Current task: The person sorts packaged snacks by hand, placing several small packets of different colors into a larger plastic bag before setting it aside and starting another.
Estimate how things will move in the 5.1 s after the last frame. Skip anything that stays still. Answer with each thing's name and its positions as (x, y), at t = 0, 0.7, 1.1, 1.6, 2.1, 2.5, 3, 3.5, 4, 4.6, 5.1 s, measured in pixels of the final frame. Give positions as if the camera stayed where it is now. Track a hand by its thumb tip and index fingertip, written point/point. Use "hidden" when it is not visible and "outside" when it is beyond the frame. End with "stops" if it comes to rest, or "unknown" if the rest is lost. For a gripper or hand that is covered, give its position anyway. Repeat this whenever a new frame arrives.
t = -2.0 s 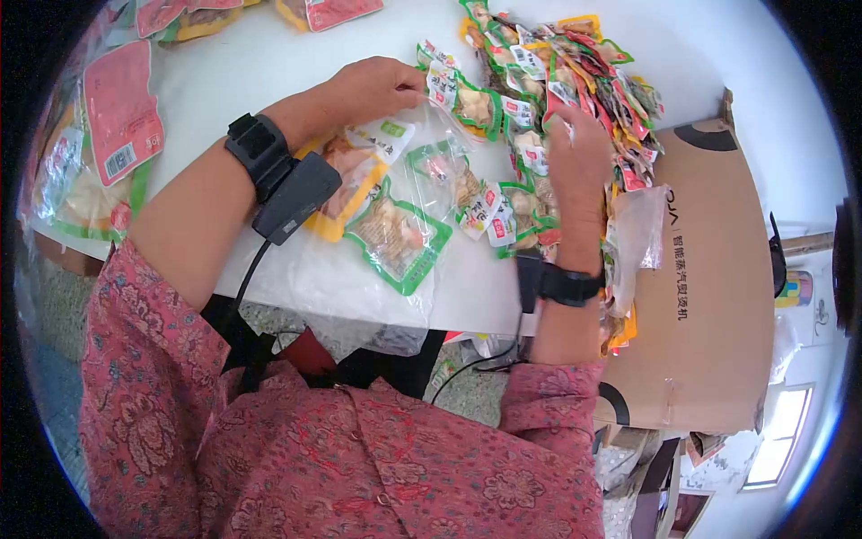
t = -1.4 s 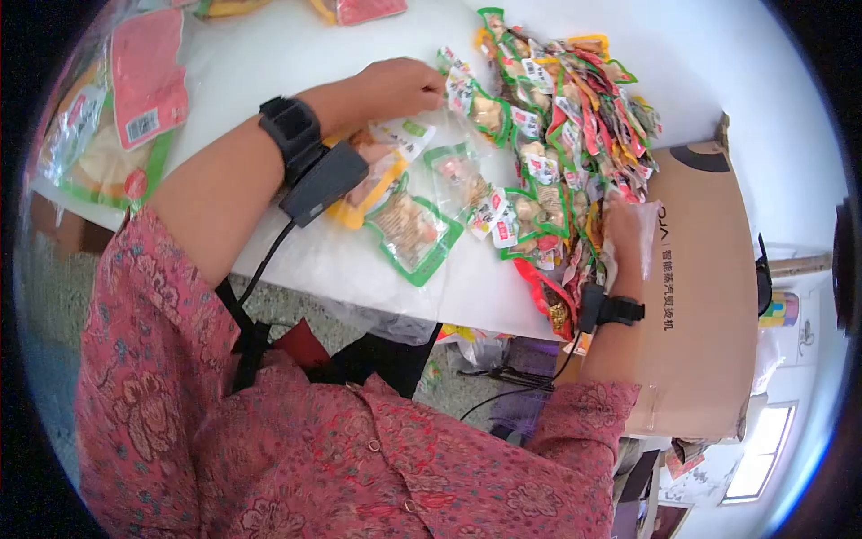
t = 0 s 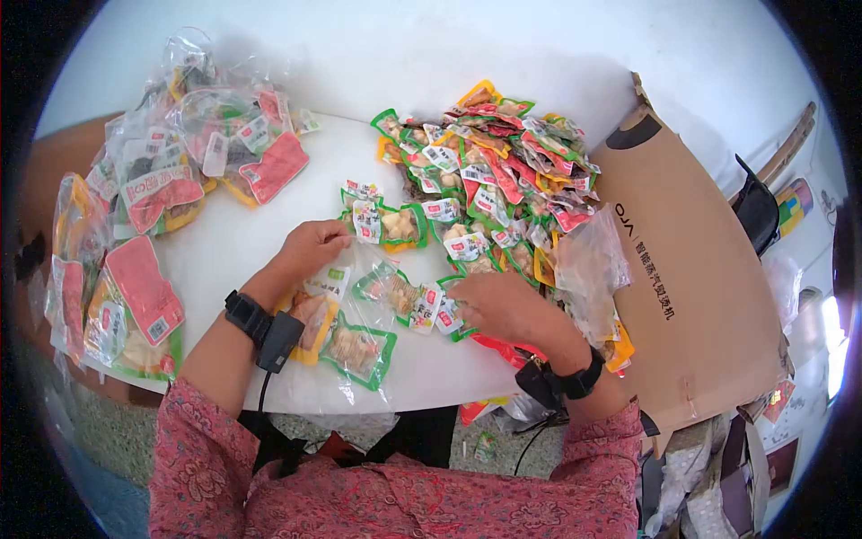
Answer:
clear plastic zip bag with snack packets: (350, 323) (349, 318) (346, 322) (350, 321) (347, 322) (350, 338) (344, 335) stops
green-edged packet of pale snack pieces: hidden hidden hidden hidden (400, 201) (362, 246) (368, 245) (368, 251) (370, 251) (368, 249) (373, 243)
left hand: (346, 241)/(344, 246) (346, 242)/(345, 247) (348, 241)/(345, 245) (346, 226)/(347, 232) (335, 206)/(355, 224) (353, 223)/(367, 224) (351, 227)/(366, 229) (354, 223)/(361, 231) (352, 229)/(358, 230) (353, 226)/(358, 230) (355, 233)/(362, 231)
right hand: (465, 312)/(457, 297) (513, 227)/(512, 220) (562, 161)/(562, 138) (555, 137)/(553, 121) (415, 212)/(410, 199) (379, 233)/(369, 234) (387, 224)/(377, 225) (381, 233)/(374, 228) (381, 231)/(376, 233) (380, 229)/(371, 225) (388, 223)/(379, 219)

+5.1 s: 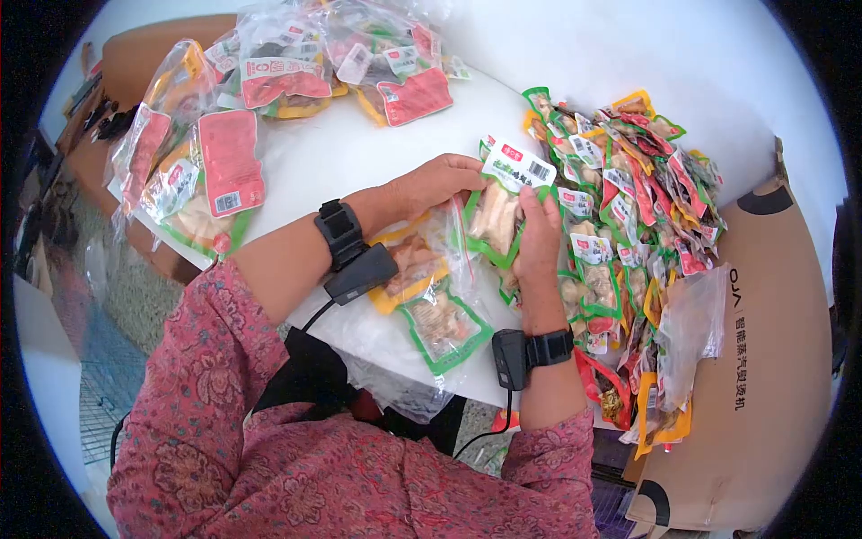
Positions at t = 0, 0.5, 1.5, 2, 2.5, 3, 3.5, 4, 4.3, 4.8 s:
green-edged packet of pale snack pieces: (504, 202) (512, 201) (537, 192) (503, 156) (504, 159) (496, 164) (508, 177) stops
left hand: (488, 184)/(496, 186) (491, 204)/(503, 195) (503, 202)/(513, 173) (504, 187)/(501, 189) (497, 167)/(504, 170) (476, 155)/(482, 160) (489, 153)/(489, 189) (496, 181)/(498, 182) (499, 191)/(501, 189) (489, 158)/(494, 191)
right hand: (528, 187)/(519, 180) (538, 189)/(531, 183) (540, 190)/(543, 186) (532, 188)/(532, 181) (529, 191)/(524, 196) (534, 194)/(532, 189) (532, 194)/(526, 192) stops

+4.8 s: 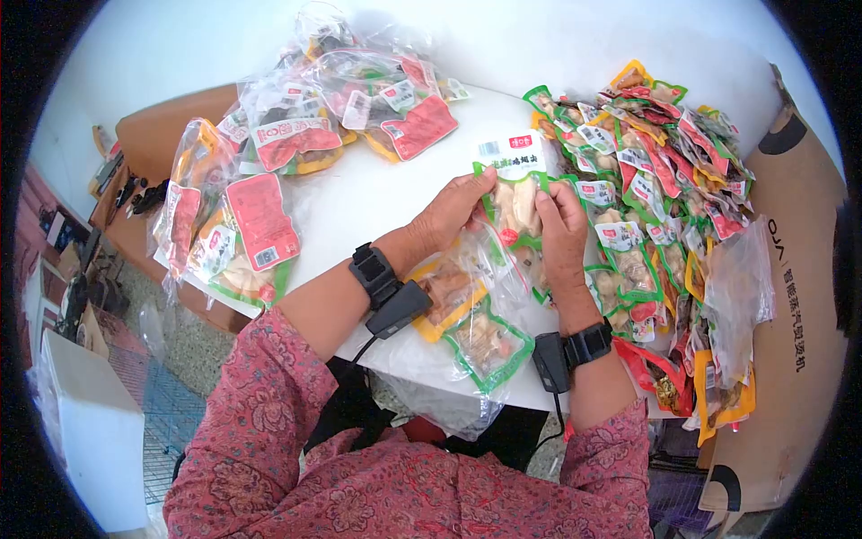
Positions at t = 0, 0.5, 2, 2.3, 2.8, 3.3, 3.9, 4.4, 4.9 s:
clear plastic zip bag with snack packets: (470, 309) (469, 309) (474, 310) (475, 301) (476, 295) (476, 290) (472, 290) (484, 291) (479, 289)
green-edged packet of pale snack pieces: (513, 189) (518, 197) (524, 212) (543, 194) (504, 223) (465, 262) (469, 281) (475, 288) (472, 289)
left hand: (491, 171)/(506, 201) (498, 179)/(507, 194) (497, 170)/(509, 201) (512, 189)/(512, 167) (507, 205)/(509, 204) (502, 191)/(504, 195) (496, 196)/(496, 199) (494, 208)/(496, 207) (491, 178)/(497, 194)
right hand: (541, 193)/(536, 199) (542, 192)/(538, 195) (552, 187)/(549, 195) (574, 188)/(582, 174) (540, 201)/(533, 187) (510, 215)/(507, 209) (510, 229)/(504, 225) (548, 156)/(553, 152) (551, 130)/(558, 133)

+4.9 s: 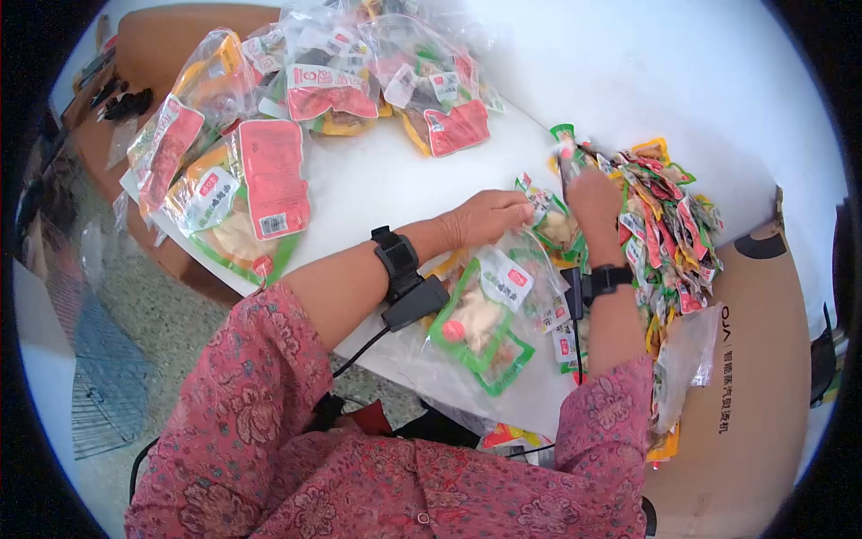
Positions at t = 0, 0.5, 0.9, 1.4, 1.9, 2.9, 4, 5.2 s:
clear plastic zip bag with snack packets: (488, 310) (483, 326) (480, 305) (495, 316) (492, 324) (482, 327) (477, 322) (475, 321)
green-edged packet of pale snack pieces: (481, 309) (480, 320) (473, 307) (487, 316) (484, 326) (472, 328) (466, 323) (464, 322)
clear packet with dark duck leg: (571, 168) (548, 240) (531, 192) (559, 184) (564, 254) (542, 265) (535, 263) (533, 261)
left hand: (531, 213)/(527, 226) (546, 223)/(541, 230) (520, 177)/(515, 181) (546, 192)/(538, 214) (549, 221)/(555, 214) (544, 228)/(535, 237) (534, 211)/(531, 233) (531, 209)/(532, 228)
right hand: (580, 179)/(584, 182) (575, 232)/(570, 235) (560, 239)/(547, 233) (593, 239)/(569, 233) (584, 247)/(566, 231) (562, 248)/(550, 230) stops

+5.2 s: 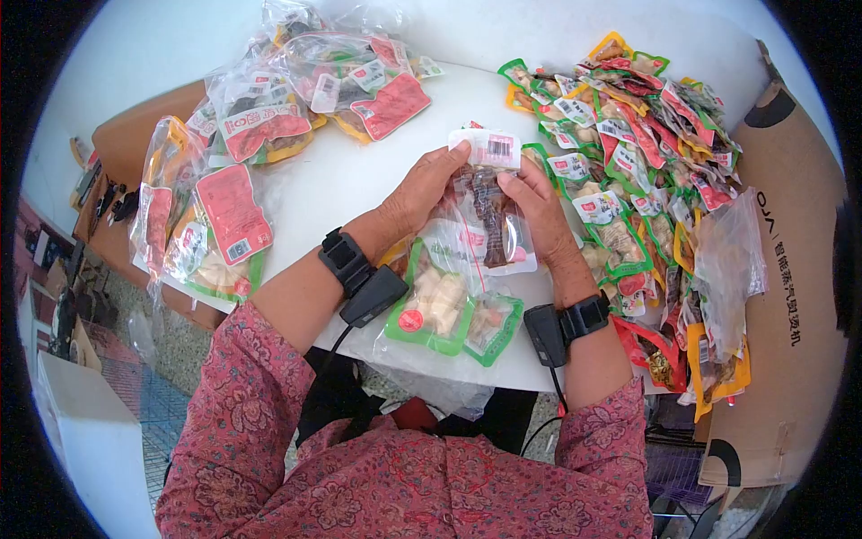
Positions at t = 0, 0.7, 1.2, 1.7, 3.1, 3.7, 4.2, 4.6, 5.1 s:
clear packet with dark duck leg: (490, 201) (493, 196) (494, 194) (493, 194) (499, 186) (502, 175) (491, 202) (493, 201) (476, 161)
left hand: (464, 148)/(481, 168) (461, 138)/(475, 160) (458, 137)/(476, 163) (468, 151)/(479, 170) (477, 196)/(501, 164) (488, 174)/(503, 174) (492, 195)/(503, 199) (498, 194)/(505, 194) (467, 138)/(481, 151)
right hand: (504, 175)/(493, 158) (516, 165)/(499, 161) (517, 164)/(499, 162) (516, 163)/(501, 158) (525, 158)/(515, 152) (543, 153)/(516, 141) (529, 162)/(525, 142) (535, 157)/(530, 143) (500, 176)/(495, 183)

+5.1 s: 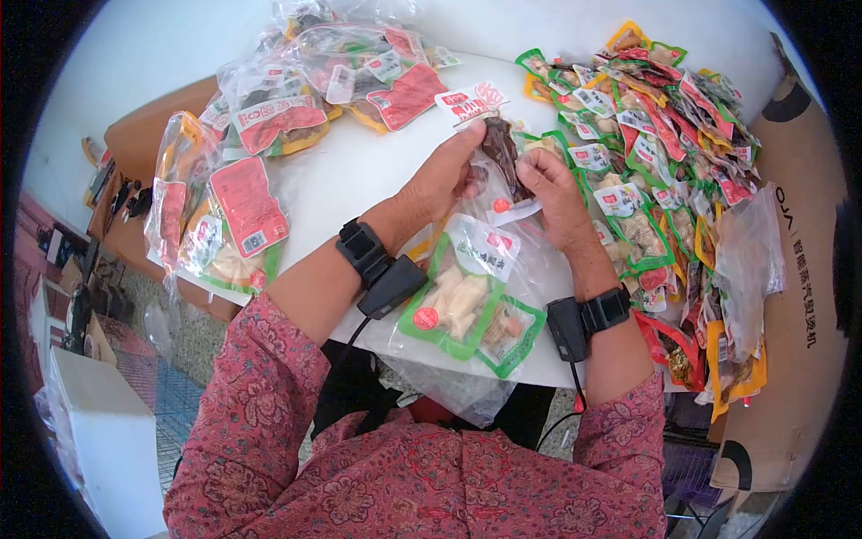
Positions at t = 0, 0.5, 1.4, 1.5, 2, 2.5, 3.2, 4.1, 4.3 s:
clear packet with dark duck leg: (496, 151) (496, 147) (495, 147) (495, 148) (501, 146) (507, 139) (532, 126) stops
left hand: (486, 127)/(501, 140) (476, 127)/(503, 129) (465, 125)/(495, 122) (465, 126)/(494, 121) (487, 148)/(501, 136) (510, 179)/(512, 178) (518, 193)/(522, 188) (519, 195)/(522, 184) (518, 183)/(519, 184)
right hand: (521, 166)/(516, 173) (533, 161)/(527, 168) (524, 165)/(519, 175) (524, 166)/(519, 175) (534, 158)/(527, 168) (539, 155)/(532, 167) (559, 147)/(546, 154) stops

